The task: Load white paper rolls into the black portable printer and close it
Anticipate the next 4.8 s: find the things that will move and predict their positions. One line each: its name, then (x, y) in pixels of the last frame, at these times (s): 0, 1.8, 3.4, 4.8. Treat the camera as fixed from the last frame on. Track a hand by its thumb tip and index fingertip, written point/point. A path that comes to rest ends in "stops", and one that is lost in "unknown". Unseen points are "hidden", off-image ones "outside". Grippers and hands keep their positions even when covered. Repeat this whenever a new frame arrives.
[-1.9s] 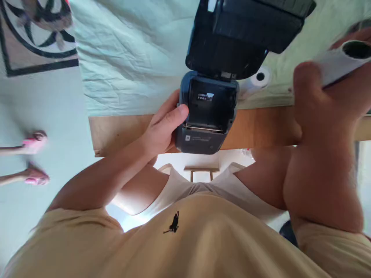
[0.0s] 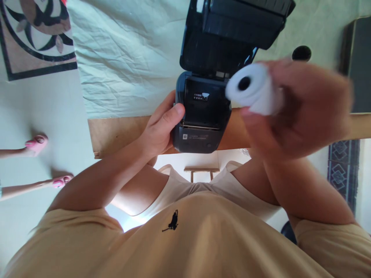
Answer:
black portable printer: (203, 110) (205, 116) (205, 110) (208, 116)
white paper roll with narrow core: (257, 90) (204, 140) (201, 136) (215, 118)
left hand: (177, 97)/(197, 100) (192, 142)/(194, 91) (175, 84)/(201, 81) (191, 115)/(208, 107)

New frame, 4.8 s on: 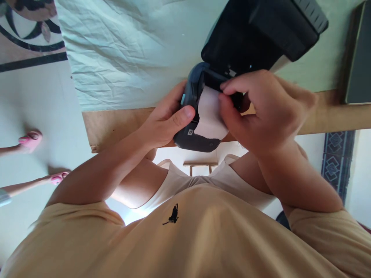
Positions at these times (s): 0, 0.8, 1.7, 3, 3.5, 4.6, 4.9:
black portable printer: (208, 106) (201, 96) (202, 97) (203, 99) (199, 100) stops
white paper roll with narrow core: (214, 108) (329, 58) (248, 82) stops
white paper roll with wide core: (282, 62) (282, 62) (282, 62) (248, 80) (201, 88) (203, 98) (201, 88)
left hand: (190, 103)/(207, 97) (182, 80)/(201, 83) (183, 80)/(202, 85) (183, 84)/(202, 86) (186, 91)/(202, 87) (192, 108)/(192, 63) (193, 106)/(190, 64)
right hand: (226, 94)/(220, 101) (310, 65)/(305, 24) (282, 74)/(291, 56) (231, 95)/(239, 66) (211, 94)/(208, 98) (206, 122)/(211, 116) (201, 121)/(204, 101)

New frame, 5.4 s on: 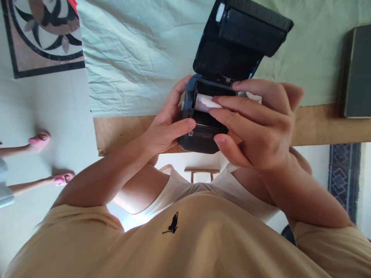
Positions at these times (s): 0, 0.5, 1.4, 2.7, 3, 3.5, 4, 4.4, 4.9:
black portable printer: (206, 113) (207, 113) (205, 110) (206, 108) (204, 105) (202, 107) (204, 108) (208, 108) (209, 109)
white paper roll with wide core: (208, 104) (207, 115) (207, 115) (204, 136) (202, 130) (199, 133) (200, 133) (201, 136) (209, 114)
left hand: (196, 120)/(200, 78) (198, 129)/(199, 81) (201, 139)/(191, 70) (182, 84)/(203, 85) (171, 79)/(205, 88) (172, 86)/(200, 90) (167, 85)/(195, 99) (170, 84)/(196, 98) (178, 93)/(200, 102)
right hand: (214, 137)/(211, 114) (212, 157)/(222, 149) (239, 122)/(273, 35) (224, 119)/(223, 81) (224, 118)/(226, 82) (218, 127)/(223, 83) (213, 130)/(224, 82) (214, 133)/(230, 83) unknown

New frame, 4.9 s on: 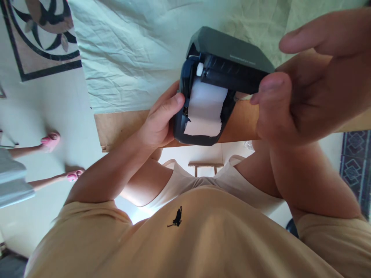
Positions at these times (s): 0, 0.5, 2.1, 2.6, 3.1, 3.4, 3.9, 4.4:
black portable printer: (208, 98) (206, 104) (205, 107) (205, 106) (206, 106) (206, 104) (205, 101) (205, 101)
white paper roll with narrow core: (243, 96) (243, 96) (243, 96) (243, 96) (243, 96) (254, 81) (250, 92) (225, 96)
white paper roll with wide core: (208, 102) (205, 100) hidden (301, 50) stops
left hand: (172, 81)/(198, 91) (176, 89)/(200, 89) (181, 87)/(206, 93) (180, 86)/(207, 91) (178, 90)/(206, 94) (178, 87)/(202, 92) (170, 78)/(199, 83) (187, 93)/(198, 90)

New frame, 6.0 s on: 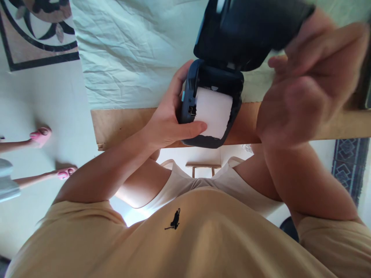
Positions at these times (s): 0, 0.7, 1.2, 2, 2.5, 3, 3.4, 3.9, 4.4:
black portable printer: (211, 103) (212, 103) (211, 96) (212, 101) (213, 98) (214, 105) (213, 108) (213, 107) (210, 101)
white paper roll with narrow core: (214, 108) (208, 130) (208, 123) (205, 126) (215, 100) (218, 106) (218, 110) (233, 106) (302, 70)
left hand: (203, 126)/(203, 67) (198, 102)/(205, 83) (181, 69)/(209, 63) (184, 67)/(220, 85) (195, 79)/(211, 88) (202, 86)/(212, 91) (205, 90)/(213, 100) (199, 82)/(211, 94) (192, 78)/(205, 89)
right hand: (315, 73)/(289, 78) (214, 118)/(219, 69) (223, 114)/(222, 60) (215, 135)/(224, 67) (269, 81)/(267, 71) (246, 84)/(243, 92) (217, 114)/(225, 104) (229, 123)/(236, 92) (261, 82)/(273, 78)

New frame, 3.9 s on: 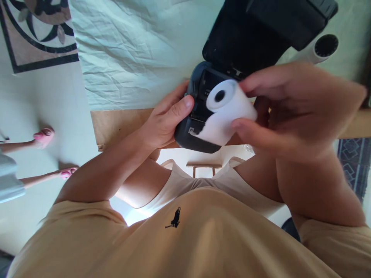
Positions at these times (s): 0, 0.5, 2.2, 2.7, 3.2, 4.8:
black portable printer: (210, 107) (208, 101) (209, 101) (209, 102) (207, 101) (211, 104)
white paper roll with narrow core: (231, 106) (301, 69) (256, 76) stops
white paper roll with wide core: (316, 51) (316, 51) (316, 51) (300, 64) hidden (213, 109)
left hand: (195, 82)/(208, 94) (189, 78)/(203, 89) (180, 67)/(206, 86) (179, 67)/(207, 86) (166, 70)/(201, 90) (201, 126)/(201, 61)
right hand: (226, 124)/(233, 92) (259, 82)/(271, 77) (284, 78)/(314, 26) (287, 85)/(295, 31) (230, 100)/(224, 81) (254, 107)/(255, 88)

